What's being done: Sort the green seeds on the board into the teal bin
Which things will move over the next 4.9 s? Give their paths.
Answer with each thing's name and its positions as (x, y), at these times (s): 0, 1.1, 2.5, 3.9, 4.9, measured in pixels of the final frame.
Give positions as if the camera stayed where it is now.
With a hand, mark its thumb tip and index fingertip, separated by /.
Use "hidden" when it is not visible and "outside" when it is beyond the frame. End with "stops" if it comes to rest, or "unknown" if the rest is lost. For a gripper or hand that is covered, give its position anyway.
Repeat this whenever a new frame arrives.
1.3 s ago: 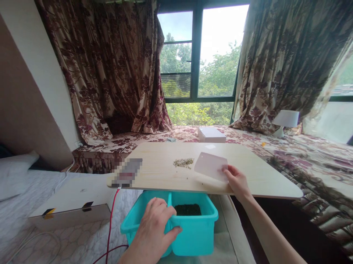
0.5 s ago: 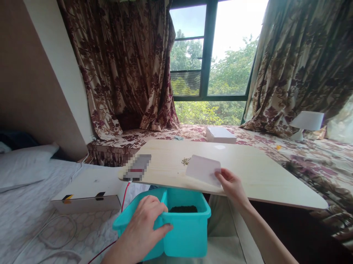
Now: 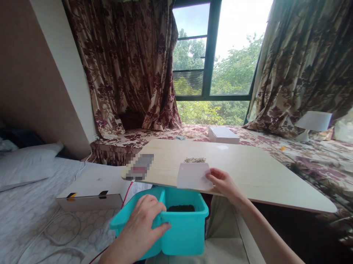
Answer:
teal two-compartment plastic bin: (162, 220) (189, 224) (188, 220) stops
white plastic scraper card: (194, 177) (219, 165) (222, 164) (221, 164) (219, 165)
left hand: (167, 223)/(165, 218) (194, 234)/(194, 226) stops
right hand: (207, 172)/(205, 171) (231, 166)/(228, 164) (234, 166)/(230, 165) (233, 163)/(230, 163) (231, 164)/(228, 163)

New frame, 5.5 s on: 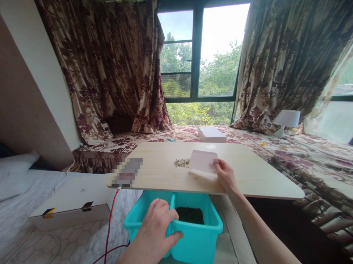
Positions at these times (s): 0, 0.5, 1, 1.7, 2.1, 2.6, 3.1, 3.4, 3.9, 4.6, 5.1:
teal two-compartment plastic bin: (173, 223) (173, 223) (173, 223) (172, 223) (171, 223) (173, 223) (173, 224) (173, 224) (173, 224) (171, 223) (181, 227)
white plastic scraper card: (204, 162) (206, 162) (204, 162) (207, 166) (201, 171) (205, 164) (202, 162) (202, 163) (200, 164) (196, 174) (211, 163)
left hand: (178, 234)/(178, 225) (178, 233)/(178, 225) (178, 233)/(177, 225) (176, 232)/(176, 224) (176, 232)/(175, 224) (178, 234)/(178, 224) (178, 235)/(178, 225) (178, 234)/(178, 225) (178, 235)/(177, 225) (176, 232)/(176, 224) (188, 238)/(186, 227)
right hand: (214, 160)/(211, 160) (216, 160)/(213, 161) (215, 160)/(212, 160) (219, 164)/(216, 163) (212, 168)/(210, 168) (216, 164)/(214, 162) (212, 162)/(209, 161) (213, 163)/(210, 162) (210, 163)/(208, 163) (208, 170)/(205, 170) (221, 162)/(218, 161)

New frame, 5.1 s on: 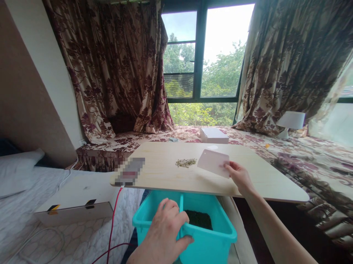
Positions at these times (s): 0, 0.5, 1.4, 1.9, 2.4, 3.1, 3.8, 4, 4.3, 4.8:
teal two-compartment plastic bin: (183, 227) (197, 230) (174, 223) stops
white plastic scraper card: (213, 164) (200, 169) (201, 160) (202, 162) (203, 163) (201, 165) stops
left hand: (190, 237)/(188, 227) (205, 250)/(201, 231) (179, 232)/(179, 225) (177, 232)/(178, 224) stops
right hand: (224, 163)/(221, 162) (211, 170)/(209, 169) (209, 160)/(209, 160) (211, 161)/(210, 162) (212, 162)/(211, 162) (210, 163)/(209, 164) stops

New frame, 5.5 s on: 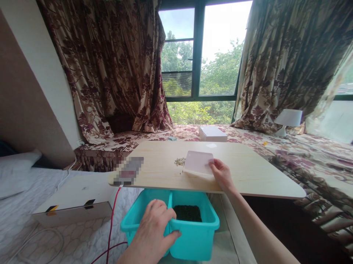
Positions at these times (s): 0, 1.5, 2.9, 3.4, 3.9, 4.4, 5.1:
teal two-compartment plastic bin: (170, 221) (168, 221) (167, 221) (166, 220) (166, 220) (191, 225) (182, 224)
white plastic scraper card: (199, 163) (196, 165) (194, 164) (193, 168) (194, 172) (209, 159) (206, 160)
left hand: (175, 231)/(176, 224) (172, 231)/(173, 223) (171, 230)/(172, 222) (171, 230)/(171, 221) (171, 229)/(171, 222) (197, 245)/(193, 228) (189, 239)/(187, 227)
right hand: (209, 162)/(207, 161) (208, 163)/(205, 163) (205, 163)/(203, 163) (203, 166)/(201, 165) (206, 167)/(203, 167) (218, 160)/(217, 157) (216, 161)/(214, 158)

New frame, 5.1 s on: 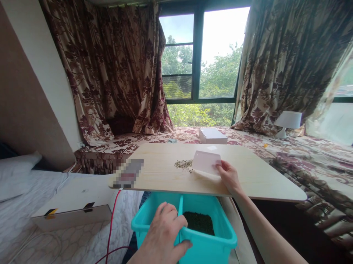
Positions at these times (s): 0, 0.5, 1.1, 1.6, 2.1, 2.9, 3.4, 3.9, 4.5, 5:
teal two-compartment plastic bin: (182, 228) (172, 223) (170, 223) (163, 222) (162, 222) (175, 225) (175, 226) (174, 226) (168, 223) (169, 223)
white plastic scraper card: (206, 163) (203, 165) (199, 169) (195, 166) (186, 176) (202, 166) (200, 166) (200, 166) (195, 171) (207, 165)
left hand: (188, 243)/(187, 231) (176, 232)/(177, 224) (174, 232)/(174, 223) (170, 226)/(168, 219) (167, 226)/(167, 219) (180, 236)/(180, 227) (180, 237)/(180, 226) (178, 235)/(178, 227) (174, 230)/(174, 222) (175, 233)/(175, 224)
right hand: (216, 163)/(214, 160) (213, 164)/(212, 162) (209, 168)/(207, 166) (203, 165)/(202, 163) (196, 174)/(194, 171) (210, 166)/(210, 164) (209, 166)/(208, 164) (209, 166)/(208, 164) (205, 170)/(204, 169) (216, 167)/(215, 164)

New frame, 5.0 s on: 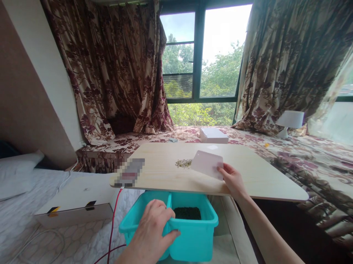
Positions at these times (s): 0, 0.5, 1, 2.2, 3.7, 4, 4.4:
teal two-compartment plastic bin: (169, 221) (179, 226) (178, 222) (174, 223) (163, 221) (156, 222) (154, 222)
white plastic scraper card: (207, 164) (210, 165) (207, 163) (203, 163) (200, 178) (182, 165) (181, 179)
left hand: (175, 231)/(175, 222) (185, 239)/(184, 228) (180, 236)/(182, 226) (178, 235)/(179, 225) (168, 227)/(168, 219) (161, 227)/(161, 218) (160, 227)/(159, 220)
right hand: (217, 166)/(215, 163) (220, 167)/(218, 163) (217, 165)/(214, 161) (214, 165)/(211, 161) (211, 177)/(209, 174) (191, 165)/(191, 164) (192, 174)/(190, 173)

